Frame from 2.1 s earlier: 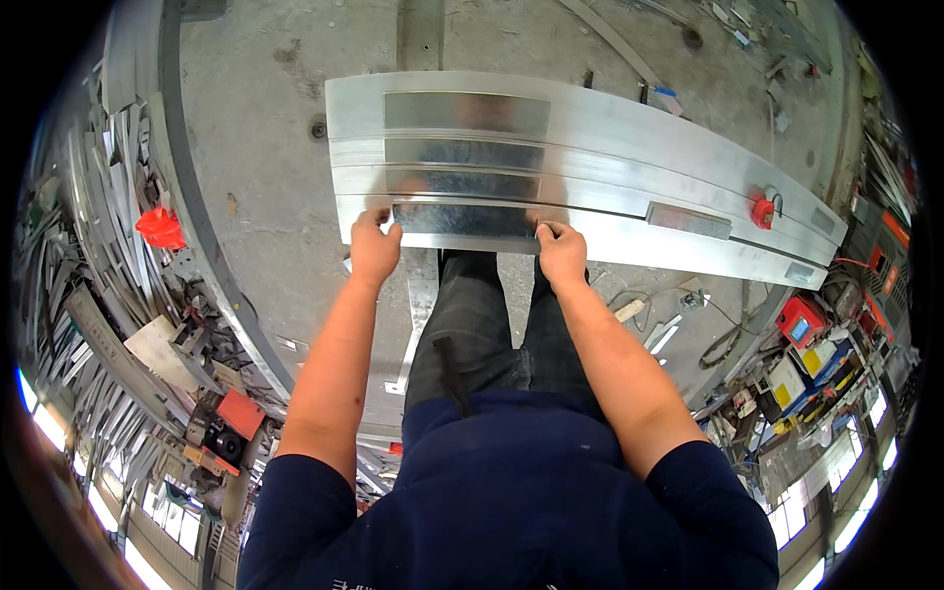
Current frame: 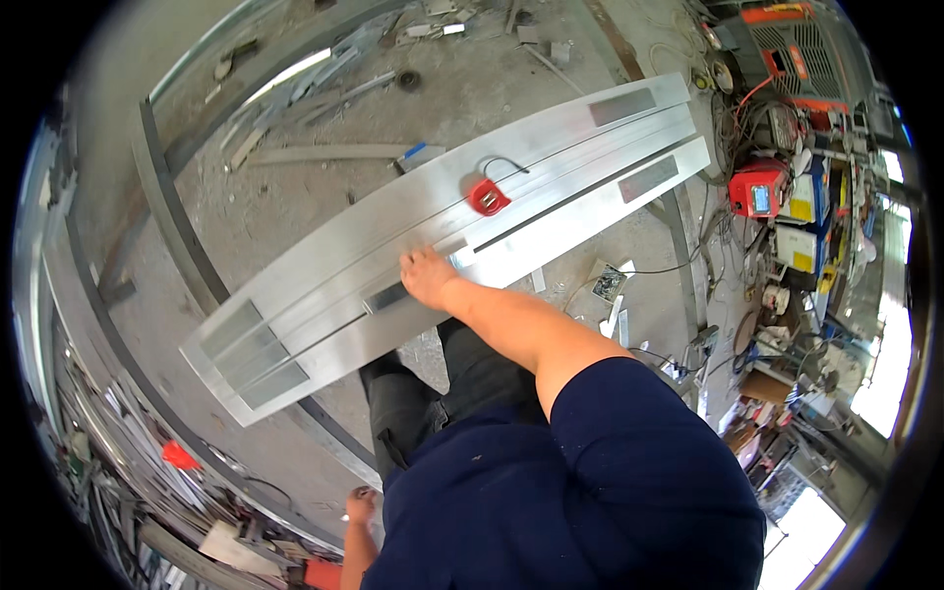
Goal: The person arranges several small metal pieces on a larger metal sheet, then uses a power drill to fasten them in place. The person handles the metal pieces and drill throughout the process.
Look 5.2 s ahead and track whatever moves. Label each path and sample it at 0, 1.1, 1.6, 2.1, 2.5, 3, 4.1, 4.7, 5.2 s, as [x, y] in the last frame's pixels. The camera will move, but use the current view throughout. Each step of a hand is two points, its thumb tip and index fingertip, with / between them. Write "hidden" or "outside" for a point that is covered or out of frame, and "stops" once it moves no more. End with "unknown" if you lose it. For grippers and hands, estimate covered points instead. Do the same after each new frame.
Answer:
narrow metal strip: [425, 265] [452, 281] [634, 156] [639, 132] stops
narrow metal strip: [391, 295] [391, 295] [391, 295] [391, 295] [391, 295] [391, 295] [391, 295] [412, 290] [416, 279]
left hand: [370, 493]/[369, 488] [362, 433]/[360, 430] [447, 340]/[437, 337] [591, 223]/[573, 220] [598, 168]/[581, 169] [599, 167]/[586, 164] [585, 177]/[572, 176] [423, 295]/[397, 290] [431, 291]/[428, 284]
right hand: [417, 281]/[412, 271] [489, 291]/[481, 269] [648, 176]/[640, 158] [649, 141]/[644, 124] [654, 134]/[650, 134] [655, 131]/[650, 131] [655, 132]/[650, 133] [602, 206]/[599, 210] [601, 214]/[600, 215]

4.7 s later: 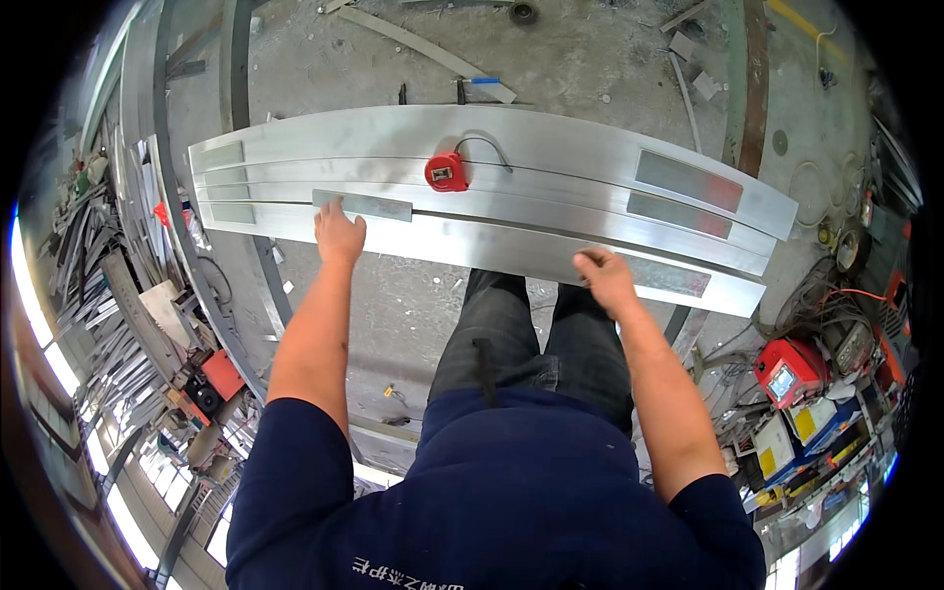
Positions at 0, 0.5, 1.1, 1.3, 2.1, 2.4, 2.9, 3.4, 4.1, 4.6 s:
narrow metal strip: [363, 205] [371, 198] [621, 266] [657, 246] [664, 241] [663, 238] [663, 238] [664, 238] [672, 239] [672, 239]
left hand: [359, 217]/[343, 199] [370, 217]/[373, 210] [601, 264]/[604, 239] [607, 240]/[597, 218] [614, 247]/[601, 234] [610, 242]/[597, 225] [609, 242]/[601, 226] [599, 226]/[586, 207] [611, 217]/[605, 201] [591, 282]/[582, 269]
right hand: [578, 258]/[577, 258] [564, 265]/[569, 265] [655, 276]/[651, 273] [703, 264]/[696, 264] [713, 256]/[710, 252] [711, 254]/[708, 251] [711, 253]/[707, 250] [721, 247]/[719, 244] [721, 231]/[716, 230] [699, 284]/[695, 283]

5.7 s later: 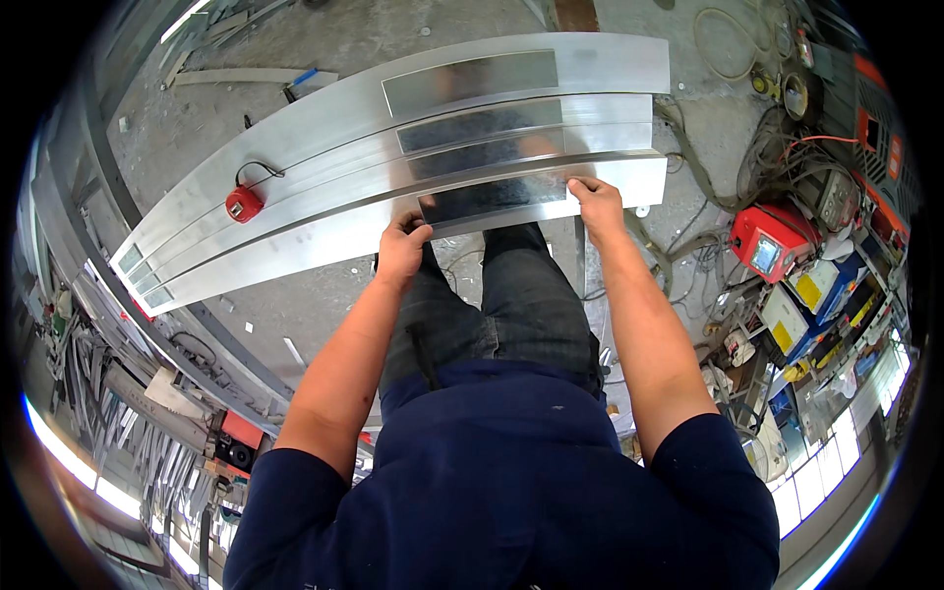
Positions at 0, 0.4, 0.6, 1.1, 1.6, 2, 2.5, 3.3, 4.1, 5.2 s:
left hand: [429, 227]/[426, 215] [416, 231]/[411, 217] [389, 237]/[385, 227] [326, 247]/[323, 232] [225, 258]/[225, 255] [245, 263]/[245, 259] [339, 315]/[334, 299] [462, 281]/[475, 268] [480, 246]/[484, 238] [375, 333]/[364, 323]
right hand: [570, 181]/[568, 180] [568, 178]/[567, 177] [566, 178]/[567, 176] [543, 285]/[549, 280] [495, 380]/[500, 374] [452, 396]/[451, 389] [423, 418]/[417, 413] [330, 433]/[322, 430] [339, 436]/[331, 431] [553, 354]/[550, 361]

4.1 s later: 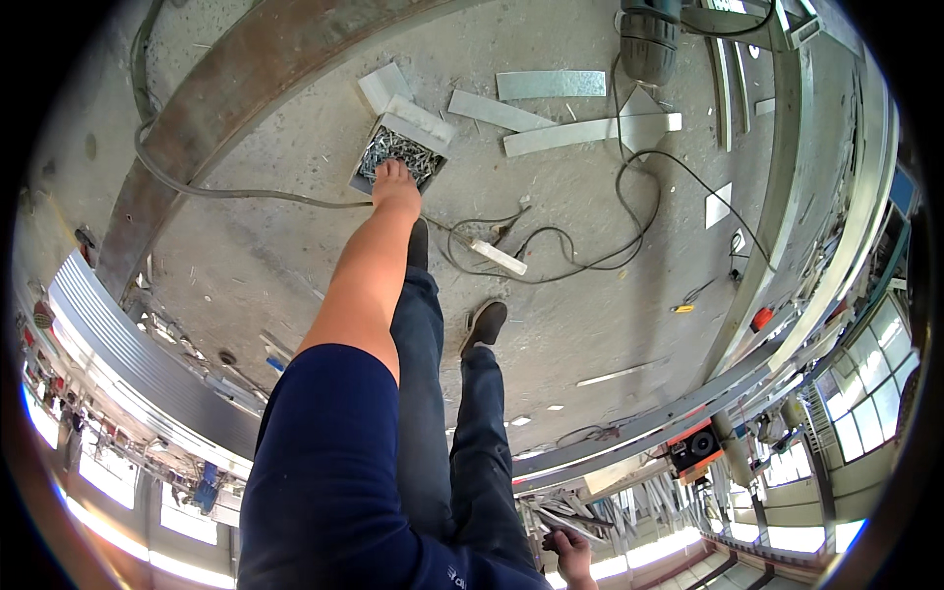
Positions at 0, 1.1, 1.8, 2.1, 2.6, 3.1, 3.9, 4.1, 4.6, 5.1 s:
blue corded power drill: [651, 18] outside [622, 56] [479, 342] [429, 486] [429, 545] [308, 527] [330, 528] outside hidden
left hand: [404, 190]/[400, 175] [337, 504]/[339, 497] [480, 552]/[480, 534] outside outside outside outside outside unknown
right hand: [558, 532]/[551, 529] [594, 67]/[654, 59] [695, 257]/[700, 234] outside outside [512, 562]/[536, 520] [642, 492]/[652, 473] [616, 514]/[628, 485] [678, 432]/[621, 425] unknown

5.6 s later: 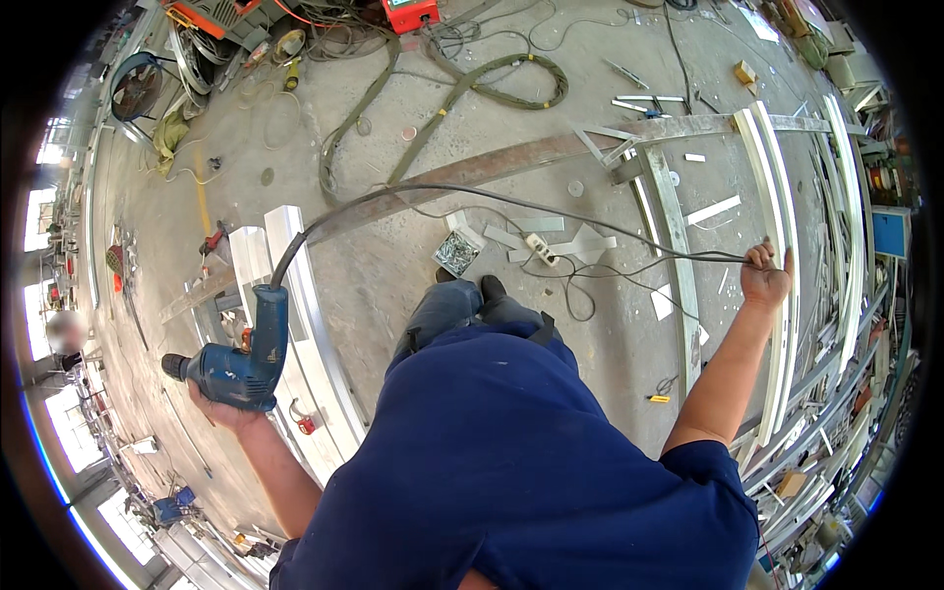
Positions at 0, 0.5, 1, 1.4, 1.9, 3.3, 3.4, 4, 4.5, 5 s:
blue corded power drill: [239, 373] [241, 400] [240, 345] [243, 320] [268, 338] [216, 390] [216, 385] [216, 373] [241, 364] [241, 360]
small metal drill bit: hidden hidden hidden hidden hidden hidden hidden [182, 324] [191, 358] [196, 352]
left hand: [190, 381]/[204, 352] [195, 408]/[207, 377] [195, 345]/[212, 325] [203, 318]/[220, 299] [230, 345]/[248, 320] [219, 390]/[213, 385] [221, 387]/[215, 380] [220, 373]/[214, 367] [239, 356]/[243, 354] [240, 360]/[244, 357]
right hand: [789, 248]/[769, 237] [731, 203]/[714, 205] [740, 232]/[726, 241] [745, 252]/[728, 260] [658, 266]/[660, 257] [225, 364]/[222, 362] [213, 361]/[210, 362] [181, 323]/[185, 331] [192, 358]/[192, 361] [198, 362]/[200, 354]

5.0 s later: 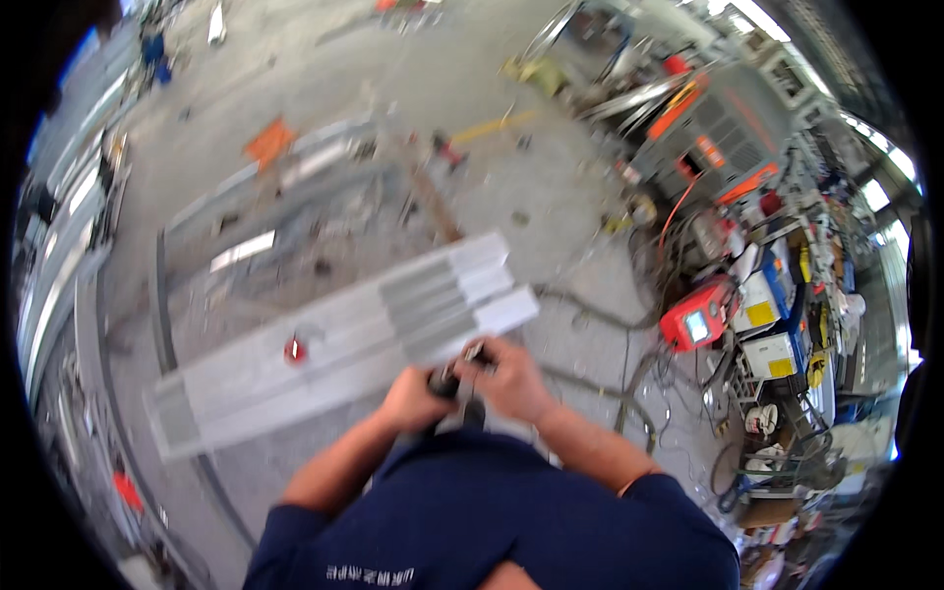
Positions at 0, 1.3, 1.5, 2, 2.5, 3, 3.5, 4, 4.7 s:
blue corded power drill: [447, 392] [442, 402] [443, 404] [439, 404] [439, 401] [439, 397] [441, 398] [428, 394] [424, 423]
small metal drill bit: [469, 355] [461, 368] [459, 373] [455, 377] [454, 374] [456, 369] [459, 372] hidden hidden
right hand: [460, 365]/[463, 357] [460, 377]/[447, 372] [461, 384]/[443, 378] [455, 387]/[441, 382] [453, 387]/[438, 378] [451, 404]/[433, 378] [445, 406]/[443, 373] [435, 390]/[434, 368] [439, 384]/[441, 378]

